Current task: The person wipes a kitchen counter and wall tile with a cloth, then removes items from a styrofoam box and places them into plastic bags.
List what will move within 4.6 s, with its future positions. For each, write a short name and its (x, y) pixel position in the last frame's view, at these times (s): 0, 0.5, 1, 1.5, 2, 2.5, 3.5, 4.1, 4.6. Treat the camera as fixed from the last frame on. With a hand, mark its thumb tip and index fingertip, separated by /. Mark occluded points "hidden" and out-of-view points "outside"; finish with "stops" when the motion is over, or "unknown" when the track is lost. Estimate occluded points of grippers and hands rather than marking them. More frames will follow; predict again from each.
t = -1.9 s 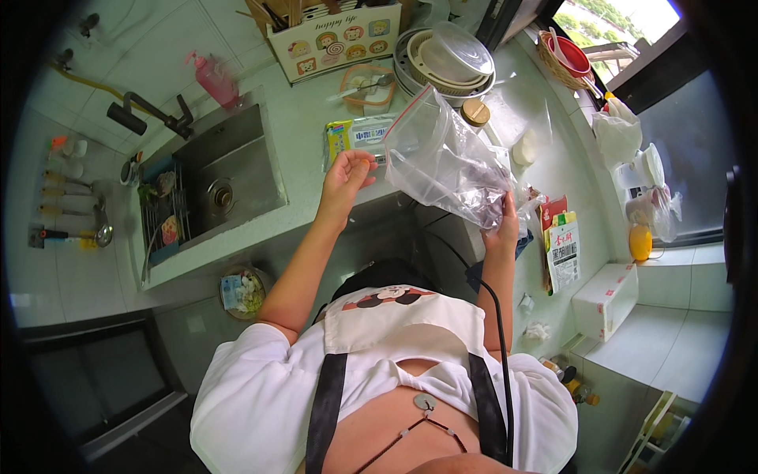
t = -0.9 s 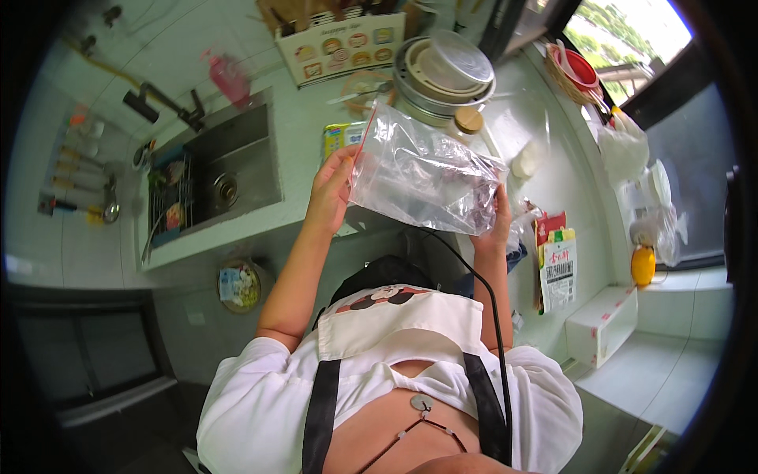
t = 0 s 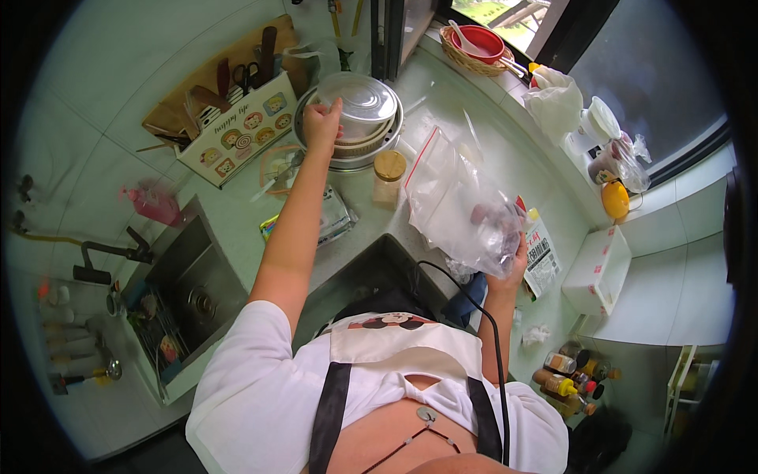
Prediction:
large clear zip bag: (464, 204) (445, 140) (398, 84) (399, 79) (391, 76) (409, 69) (484, 203) (450, 223) (418, 255)
clear round plastic container: (355, 107) (308, 89) (276, 121) (277, 123) (286, 122) (276, 121) (350, 106) stops
dried red dates: (495, 225) (495, 161) (435, 65) (410, 75) (349, 124) (349, 124) hidden hidden hidden
left hand: (338, 99)/(328, 109) (281, 111)/(275, 119) (254, 148)/(253, 156) (255, 151)/(253, 160) (262, 149)/(259, 159) (256, 148)/(254, 158) (335, 132)/(338, 134) (368, 197)/(385, 195) (345, 261)/(354, 249)
right hand: (521, 232)/(514, 214) (530, 162)/(520, 142) (450, 41)/(439, 37) (423, 37)/(420, 35) (406, 34)/(408, 31) (489, 44)/(481, 32) (531, 222)/(527, 202) (530, 228)/(521, 206) (509, 239)/(491, 233)

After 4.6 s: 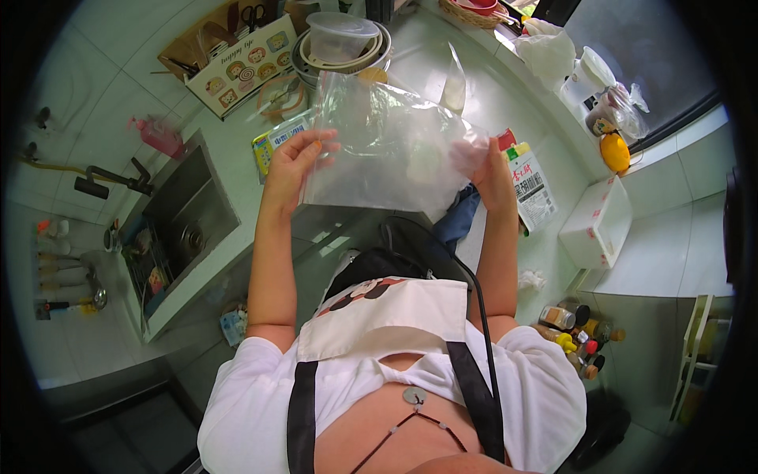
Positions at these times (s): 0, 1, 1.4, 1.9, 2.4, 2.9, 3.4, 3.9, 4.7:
large clear zip bag: (391, 145) (284, 206) (257, 247) (266, 337) (235, 349) (226, 339) (242, 326) (223, 334) hidden
left hand: (317, 142)/(328, 134) (213, 219)/(219, 213) (200, 268)/(201, 261) (254, 361)/(243, 354) (242, 363)/(233, 354) (238, 348)/(232, 342) (260, 338)/(257, 334) (253, 347)/(254, 342) (326, 287)/(331, 280)
right hand: (489, 143)/(471, 137) (369, 237)/(364, 231) (334, 259)/(333, 256) (302, 309)/(300, 305) (256, 343)/(251, 337) (258, 334)/(255, 330) (266, 322)/(266, 315) (271, 332)/(271, 327) (402, 305)/(401, 296)

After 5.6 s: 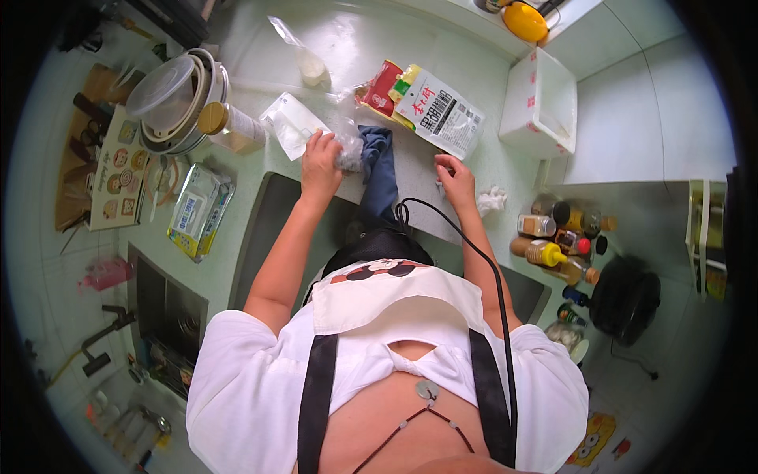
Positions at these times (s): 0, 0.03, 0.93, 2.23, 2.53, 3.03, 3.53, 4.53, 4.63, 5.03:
small plastic bag of dried spices: (346, 148) (345, 145) (381, 140) (458, 134) (454, 145) (455, 138) (455, 142) (544, 54) (537, 40) (537, 20)
left hand: (334, 159)/(339, 146) (334, 154)/(336, 143) (386, 144)/(376, 125) (443, 155)/(447, 132) (438, 153)/(450, 132) (436, 157)/(451, 130) (439, 154)/(446, 133) (440, 104)/(448, 102) (436, 102)/(444, 99) (425, 113)/(432, 109)
right hand: (439, 167)/(438, 158) (437, 162)/(435, 153) (377, 184)/(390, 117) (482, 141)/(483, 128) (490, 154)/(491, 112) (490, 125)/(482, 120) (479, 128)/(467, 126) (549, 60)/(554, 65) (543, 46)/(548, 54) (536, 21)/(540, 26)

